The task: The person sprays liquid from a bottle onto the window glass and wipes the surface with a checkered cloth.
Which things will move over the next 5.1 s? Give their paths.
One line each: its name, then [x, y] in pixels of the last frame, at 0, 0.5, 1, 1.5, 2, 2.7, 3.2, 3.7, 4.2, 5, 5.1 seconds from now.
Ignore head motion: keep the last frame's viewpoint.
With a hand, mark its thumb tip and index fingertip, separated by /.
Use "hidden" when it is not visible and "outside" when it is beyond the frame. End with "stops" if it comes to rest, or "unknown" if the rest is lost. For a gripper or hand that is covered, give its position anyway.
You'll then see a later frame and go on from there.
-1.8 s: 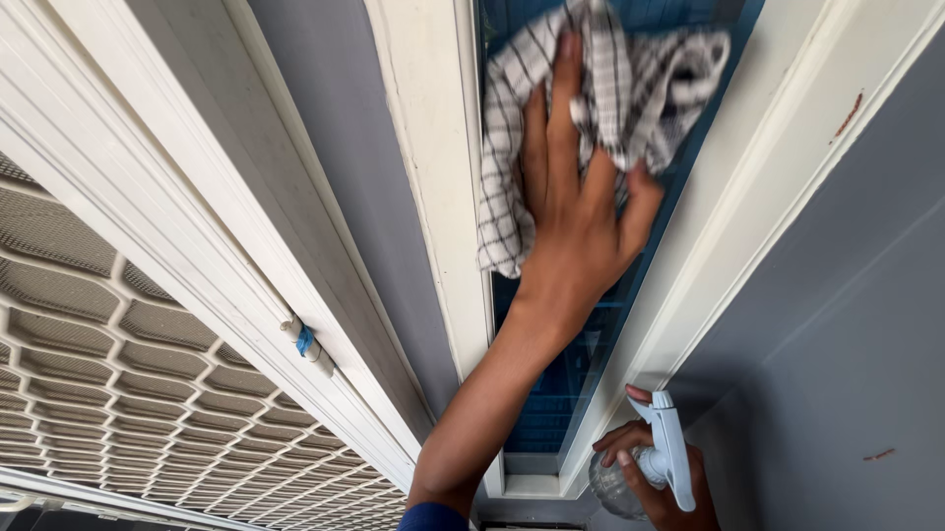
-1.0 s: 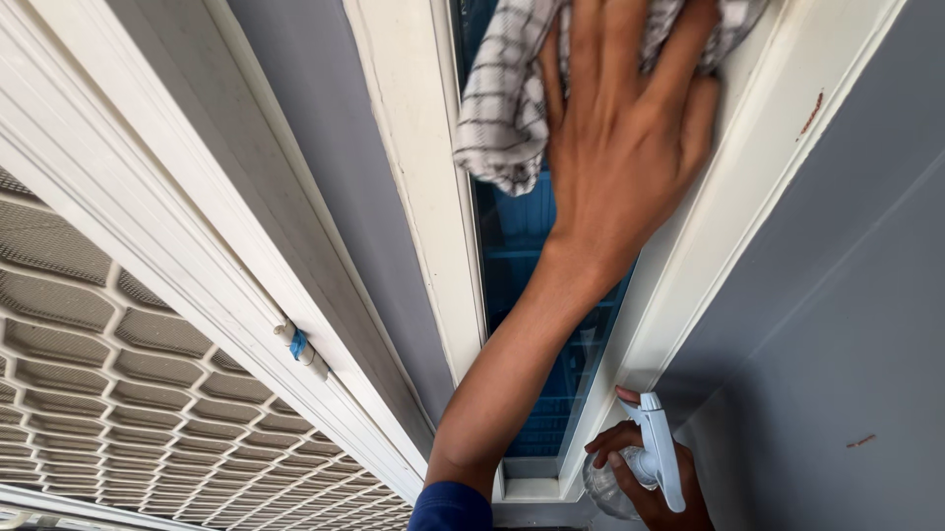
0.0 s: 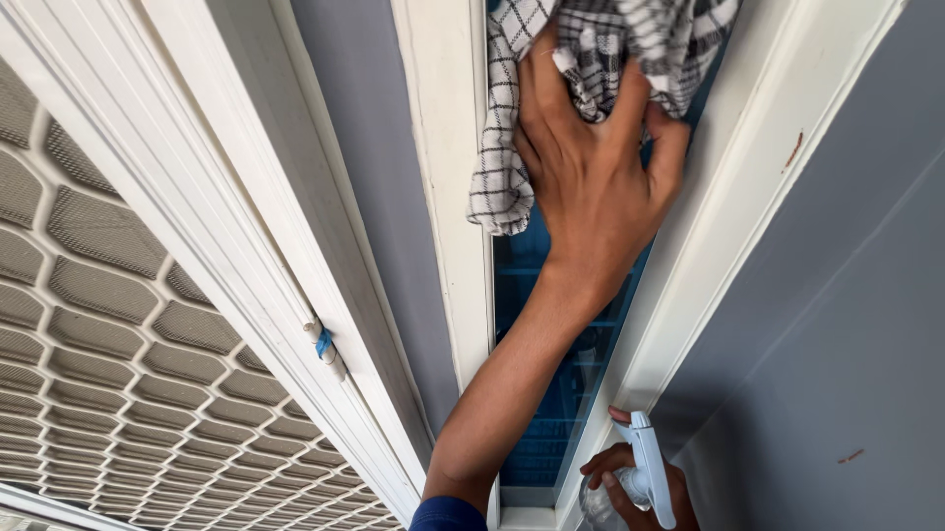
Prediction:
checkered cloth: [598, 66] [586, 55] [595, 57] [602, 92] [591, 91] [591, 146] [581, 164] [598, 162] [589, 156] [548, 93] [536, 96]
clear spray bottle with light blue trigger: [629, 484] [630, 481] [624, 479] [627, 486] [625, 484] [616, 491] [607, 514] [597, 529] [596, 528] [606, 504] [607, 502]
left hand: [663, 112]/[650, 64] [651, 100]/[639, 50] [660, 113]/[652, 63] [663, 146]/[672, 112] [672, 133]/[677, 97] [634, 222]/[642, 189] [627, 238]/[638, 203] [638, 231]/[651, 197] [644, 220]/[650, 175] [688, 114]/[688, 83] [700, 115]/[698, 86]
right hand: [602, 466]/[614, 406] [603, 466]/[617, 411] [598, 464]/[610, 408] [601, 470]/[615, 412] [596, 473]/[606, 414] [588, 483]/[596, 414] [576, 505]/[584, 432] [566, 525]/[569, 451] [567, 525]/[562, 500] [578, 500]/[578, 445] [580, 496]/[581, 444]

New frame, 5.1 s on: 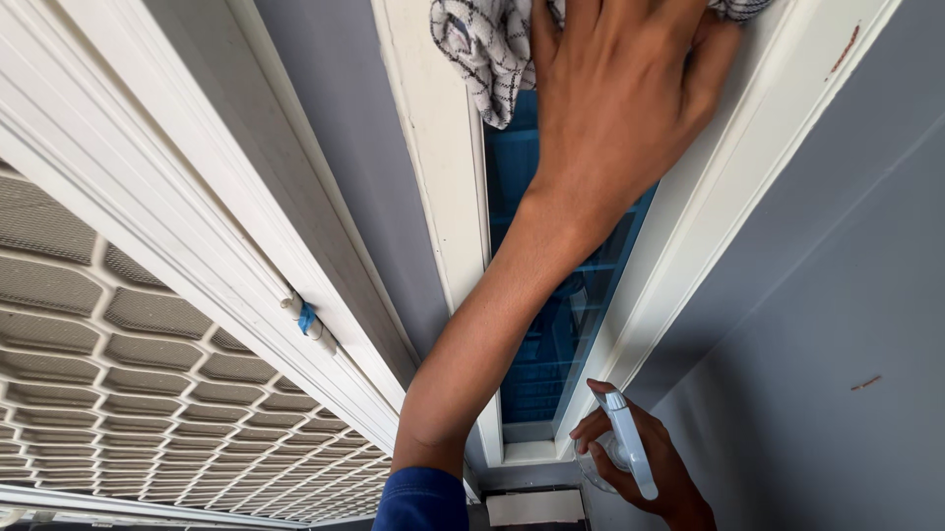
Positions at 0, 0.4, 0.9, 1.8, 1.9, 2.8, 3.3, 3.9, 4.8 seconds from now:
checkered cloth: [524, 30] [577, 168] [580, 138] [564, 307] [561, 298] [560, 260] [552, 288] [533, 341] [525, 319]
clear spray bottle with light blue trigger: [614, 450] [620, 443] [614, 438] [622, 431] [619, 432] [620, 432] [615, 438] [625, 436] [642, 425]
left hand: [708, 38]/[705, 5] [627, 231]/[619, 217] [615, 211]/[621, 189] [587, 337]/[589, 328] [590, 325]/[595, 313] [592, 301]/[586, 284] [578, 322]/[572, 306] [546, 365]/[540, 343] [532, 338]/[532, 332]
right hand: [587, 446]/[586, 397] [593, 437]/[596, 380] [589, 433]/[591, 381] [594, 423]/[606, 373] [592, 425]/[605, 369] [593, 424]/[602, 370] [587, 431]/[583, 410] [595, 426]/[590, 415] [610, 413]/[609, 384]

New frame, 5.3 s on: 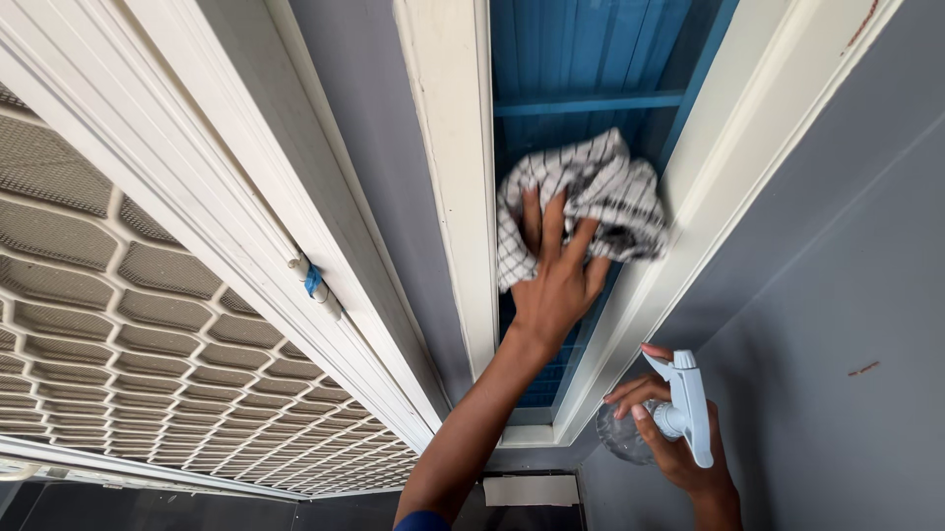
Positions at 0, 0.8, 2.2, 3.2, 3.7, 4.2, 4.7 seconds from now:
checkered cloth: [585, 199] [594, 135] [622, 69] [614, 161] [635, 72] [597, 236] [591, 268]
left hand: [602, 257]/[591, 225] [626, 203]/[611, 161] [657, 154]/[638, 99] [633, 233]/[639, 186] [650, 156]/[670, 98] [606, 281]/[618, 247] [601, 307]/[610, 282]
right hand: [630, 401]/[623, 385] [630, 408]/[639, 353] [629, 402]/[637, 349] [625, 401]/[626, 359] [621, 404]/[631, 350] [619, 403]/[620, 360] [615, 401]/[611, 370]

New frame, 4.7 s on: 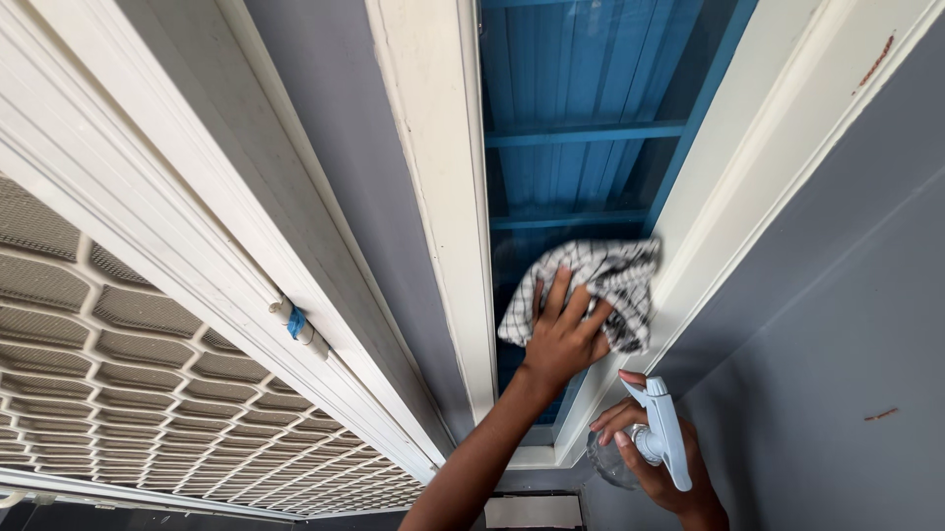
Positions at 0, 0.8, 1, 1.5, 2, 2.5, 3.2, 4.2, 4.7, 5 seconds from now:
checkered cloth: [588, 289] [574, 271] [572, 234] [631, 105] [597, 199] [582, 292] [577, 324] [570, 329] [595, 362] [589, 375]
clear spray bottle with light blue trigger: [644, 444] [644, 445] [642, 446] [645, 452] [642, 448] [642, 449] [638, 447] [627, 457] [622, 454] [626, 462]
left hand: [599, 328]/[607, 303] [602, 310]/[589, 282] [605, 283]/[580, 256] [667, 197]/[666, 143] [616, 263]/[613, 222] [593, 329]/[601, 302] [587, 355]/[593, 336] [572, 365]/[575, 345] [558, 385]/[600, 400] [548, 395]/[550, 411]
right hand: [614, 430]/[610, 396] [614, 431]/[608, 407] [613, 435]/[613, 394] [614, 438]/[609, 411] [612, 436]/[605, 421] [616, 436]/[610, 405] [612, 434]/[612, 394] [608, 454]/[622, 378] [614, 452]/[623, 407] [617, 459]/[629, 393]

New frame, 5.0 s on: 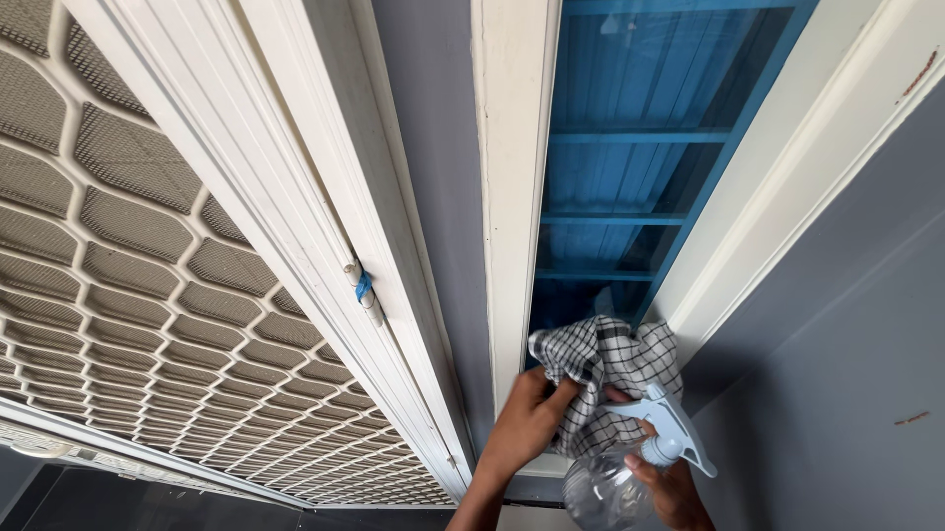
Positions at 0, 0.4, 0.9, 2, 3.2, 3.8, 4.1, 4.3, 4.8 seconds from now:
checkered cloth: [608, 372] [586, 372] [593, 367] [637, 429] [575, 315] [575, 300] [589, 275] [629, 107] [591, 232]
clear spray bottle with light blue trigger: [638, 462] [635, 456] [602, 453] [538, 452] [500, 417] stops
left hand: [572, 381]/[571, 399] [602, 444]/[551, 356] [632, 466]/[590, 387] [553, 416]/[551, 391] [509, 387]/[506, 360] [507, 387]/[509, 362] [507, 387]/[508, 363] [511, 389]/[514, 369] [516, 385]/[519, 362]
right hand: [630, 457]/[644, 397] [619, 451]/[631, 389] [611, 449]/[610, 411] [690, 448]/[667, 428] [530, 346]/[548, 316] [538, 320]/[546, 302] [538, 295]/[559, 274] [548, 179]/[589, 131] [547, 263]/[560, 254]

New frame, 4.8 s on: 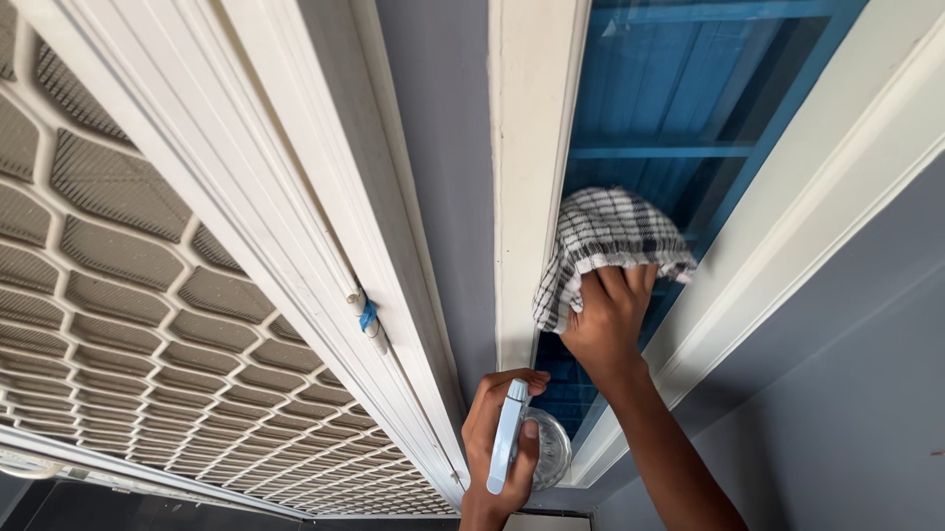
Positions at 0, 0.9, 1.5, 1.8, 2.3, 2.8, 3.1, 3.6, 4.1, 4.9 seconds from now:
checkered cloth: [608, 243] [668, 85] [656, 96] [595, 53] [665, 37] [674, 126] [679, 167] [716, 126] [628, 285] [631, 298]
clear spray bottle with light blue trigger: [521, 441] [539, 431] [534, 424] [534, 426] [533, 427] [534, 431] [530, 427] [531, 427] [535, 419] [534, 406]
left hand: [534, 412]/[536, 385] [549, 404]/[549, 377] [544, 397]/[547, 372] [545, 399]/[547, 373] [544, 399]/[549, 377] [543, 403]/[546, 377] [538, 397]/[541, 374] [539, 398]/[543, 377] [543, 389]/[545, 369] [543, 376]/[545, 355]
right hand: [561, 276]/[575, 266] [576, 173]/[599, 156] [584, 179]/[598, 173] [588, 66]/[611, 61] [607, 106]/[619, 79] unknown

